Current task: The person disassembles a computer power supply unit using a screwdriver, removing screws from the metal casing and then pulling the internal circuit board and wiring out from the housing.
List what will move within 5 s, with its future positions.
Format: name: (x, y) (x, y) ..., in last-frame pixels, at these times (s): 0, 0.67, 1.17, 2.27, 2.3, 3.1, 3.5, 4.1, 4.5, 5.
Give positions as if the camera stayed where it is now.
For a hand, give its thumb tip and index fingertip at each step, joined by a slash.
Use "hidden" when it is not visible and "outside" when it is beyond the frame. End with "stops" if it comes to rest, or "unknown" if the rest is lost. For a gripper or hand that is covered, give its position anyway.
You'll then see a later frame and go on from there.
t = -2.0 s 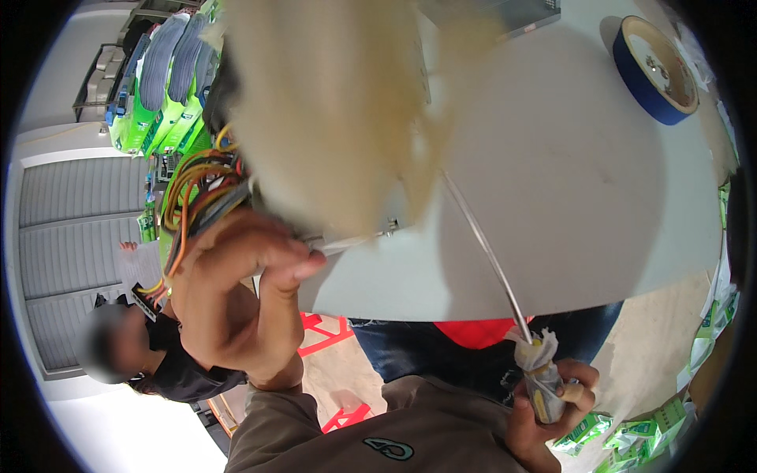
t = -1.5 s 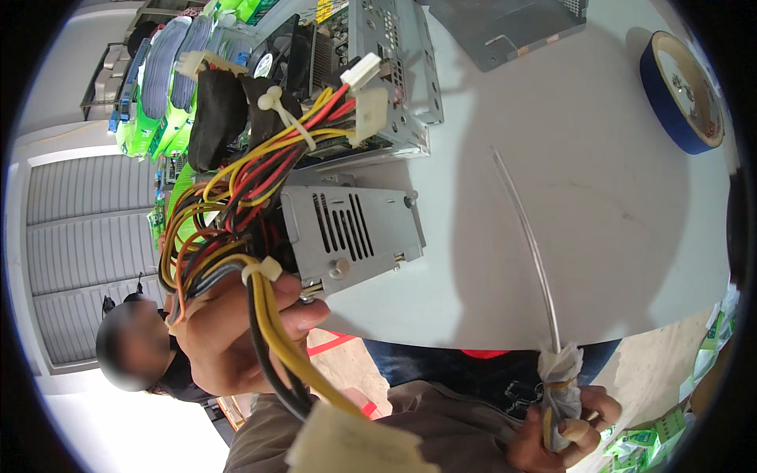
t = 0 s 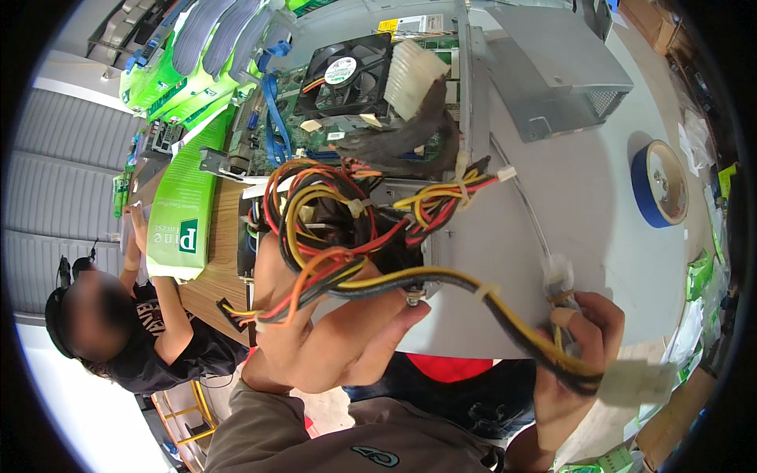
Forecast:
long screwdriver with plastic-wrapped yellow handle: (552, 263) (552, 270) (517, 387) stops
open power supply unit with colored wires: (337, 242) (360, 253) (353, 244) (333, 218) (331, 216) (331, 218) (311, 244) (334, 259) (335, 251) (346, 255)
left hand: (402, 302)/(379, 302) (398, 292)/(394, 292) (395, 298)/(403, 288) (454, 283)/(435, 285) (455, 282)/(435, 288) (467, 265)/(454, 250) (439, 259)/(430, 243) (466, 246)/(467, 232) (467, 235)/(463, 215) (456, 250)/(473, 221)
right hand: (541, 341)/(562, 319) (555, 348)/(578, 320) (454, 345)/(461, 317) (472, 269)/(492, 241) (472, 268)/(492, 240) (475, 261)/(489, 238) (462, 264)/(489, 240) (481, 271)/(501, 252) (476, 257)/(513, 234) (675, 190)/(687, 173)

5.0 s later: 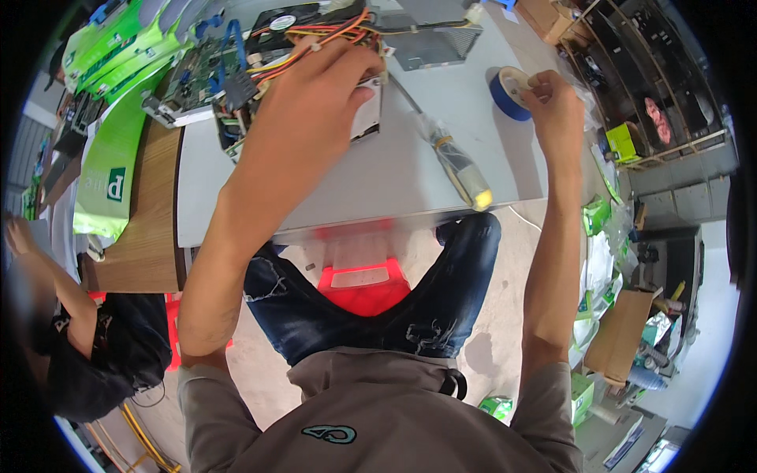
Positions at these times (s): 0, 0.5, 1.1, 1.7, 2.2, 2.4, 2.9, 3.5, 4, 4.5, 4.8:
long screwdriver with plastic-wrapped yellow handle: (438, 137) (438, 137) (438, 137) (438, 137) (438, 137) (438, 137) (438, 137) (463, 221) (435, 279) (425, 271) (420, 271)
open power supply unit with colored wires: (296, 101) (280, 106) (286, 101) (283, 98) (283, 101) (286, 100) (286, 92) (298, 105) (314, 118) stops
left hand: (368, 90)/(378, 63) (364, 95)/(383, 50) (364, 96)/(380, 52) (363, 95)/(375, 54) (358, 93)/(373, 55) (360, 97)/(373, 56) (340, 120)/(360, 78) (282, 169)/(263, 147) (315, 192)/(302, 164) stops
right hand: (528, 92)/(537, 82) (382, 93)/(403, 76) (383, 94)/(401, 76) (386, 101)/(405, 79) (384, 104)/(405, 78) (434, 105)/(459, 79) (534, 109)/(542, 97) (508, 275)/(513, 241) (499, 346)/(505, 289) (490, 337)/(483, 286) (475, 336)/(478, 291)

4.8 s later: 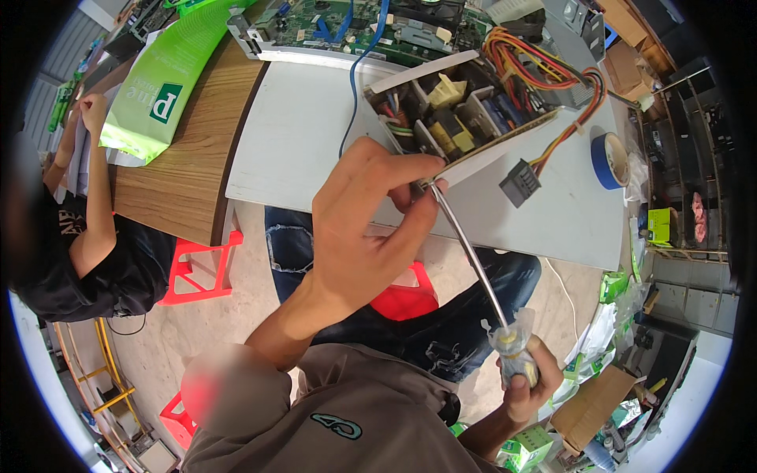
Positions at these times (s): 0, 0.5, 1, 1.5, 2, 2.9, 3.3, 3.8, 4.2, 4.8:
long screwdriver with plastic-wrapped yellow handle: (499, 312) (495, 317) (523, 311) (529, 312) (542, 313) (541, 307) (529, 302) (517, 300) (503, 306) (496, 299)
open power supply unit with colored wires: (459, 116) (460, 112) (471, 112) (477, 111) (484, 113) (481, 114) (482, 116) (483, 114) (473, 127) (474, 129)
left hand: (424, 195)/(434, 164) (415, 190)/(431, 158) (428, 181)/(434, 153) (448, 179)/(458, 151) (461, 186)/(473, 158) (462, 184)/(473, 157) (457, 190)/(468, 154) (439, 182)/(471, 161) (436, 170)/(461, 165) (420, 189)/(403, 133)
right hand: (510, 379)/(524, 338) (514, 380)/(525, 338) (551, 393)/(573, 360) (529, 383)/(576, 361) (560, 390)/(584, 353) (570, 386)/(580, 341) (547, 371)/(563, 345) (544, 369)/(560, 332) (538, 366)/(544, 353) (526, 355)/(529, 339)

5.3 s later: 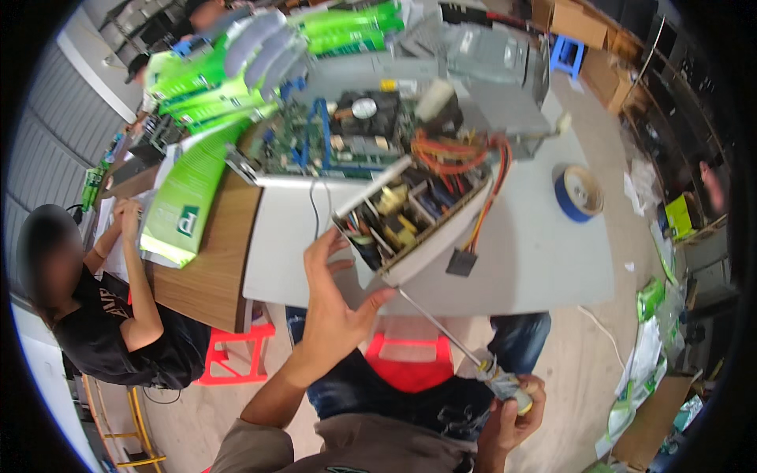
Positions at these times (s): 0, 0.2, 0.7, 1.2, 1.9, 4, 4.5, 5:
long screwdriver with plastic-wrapped yellow handle: (473, 358) (474, 358) (475, 361) (474, 364) (473, 366) (501, 394) (482, 391) (469, 387)
left hand: (389, 290)/(333, 229) (401, 294)/(335, 212) (397, 293)/(337, 213) (400, 290)/(330, 213) (394, 292)/(327, 217) unknown
right hand: (513, 402)/(524, 385) (510, 401)/(520, 383) (513, 408)/(521, 392) (511, 409)/(519, 395) (508, 410)/(516, 393) (497, 424)/(515, 397) (469, 421)/(501, 402) (468, 419)/(498, 400)

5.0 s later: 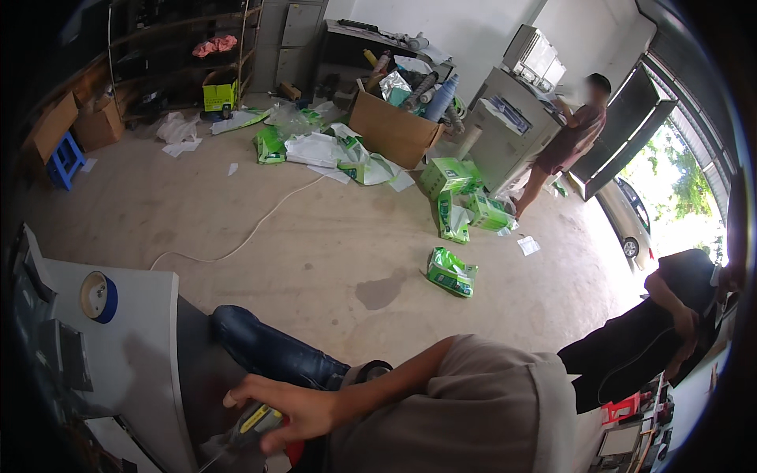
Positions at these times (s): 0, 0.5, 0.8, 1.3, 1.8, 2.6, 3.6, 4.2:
long screwdriver with plastic-wrapped yellow handle: (227, 445) (227, 443) (237, 433) (246, 426) (245, 423) (246, 406) (209, 369) (174, 372)
open power supply unit with colored wires: hidden (122, 464) (139, 469) (132, 459) (132, 460) (133, 458) (127, 471) (123, 471)
right hand: (265, 436)/(241, 415) (263, 422)/(243, 407) (283, 421)/(260, 392) (284, 418)/(265, 391) (280, 418)/(263, 392) (281, 404)/(278, 377) (254, 368)/(234, 339) (210, 373)/(202, 343)

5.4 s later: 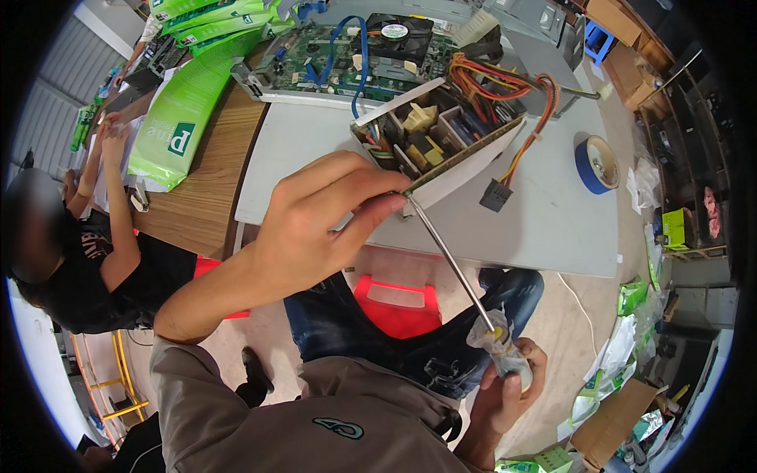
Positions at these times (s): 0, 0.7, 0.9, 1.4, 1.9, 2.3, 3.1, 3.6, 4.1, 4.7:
long screwdriver with plastic-wrapped yellow handle: (483, 315) (492, 324) (489, 321) (481, 317) (491, 320) (487, 324) (478, 317) (566, 251) (540, 214) (534, 188)
left hand: (391, 204)/(402, 181) (394, 207)/(401, 180) (393, 205)/(400, 178) (394, 206)/(402, 178) (364, 214)/(410, 189) (370, 210)/(401, 187) (353, 205)/(377, 179) (522, 284)/(544, 260) (598, 158)/(596, 153) (421, 233)/(449, 196)
right hand: (520, 380)/(525, 349) (505, 406)/(554, 365) (526, 412)/(544, 358) (498, 385)/(517, 363) (503, 389)/(541, 377) (528, 419)/(532, 353) (499, 388)/(510, 381) (557, 303)/(570, 302) (526, 246)/(539, 223) (539, 219)/(548, 196)

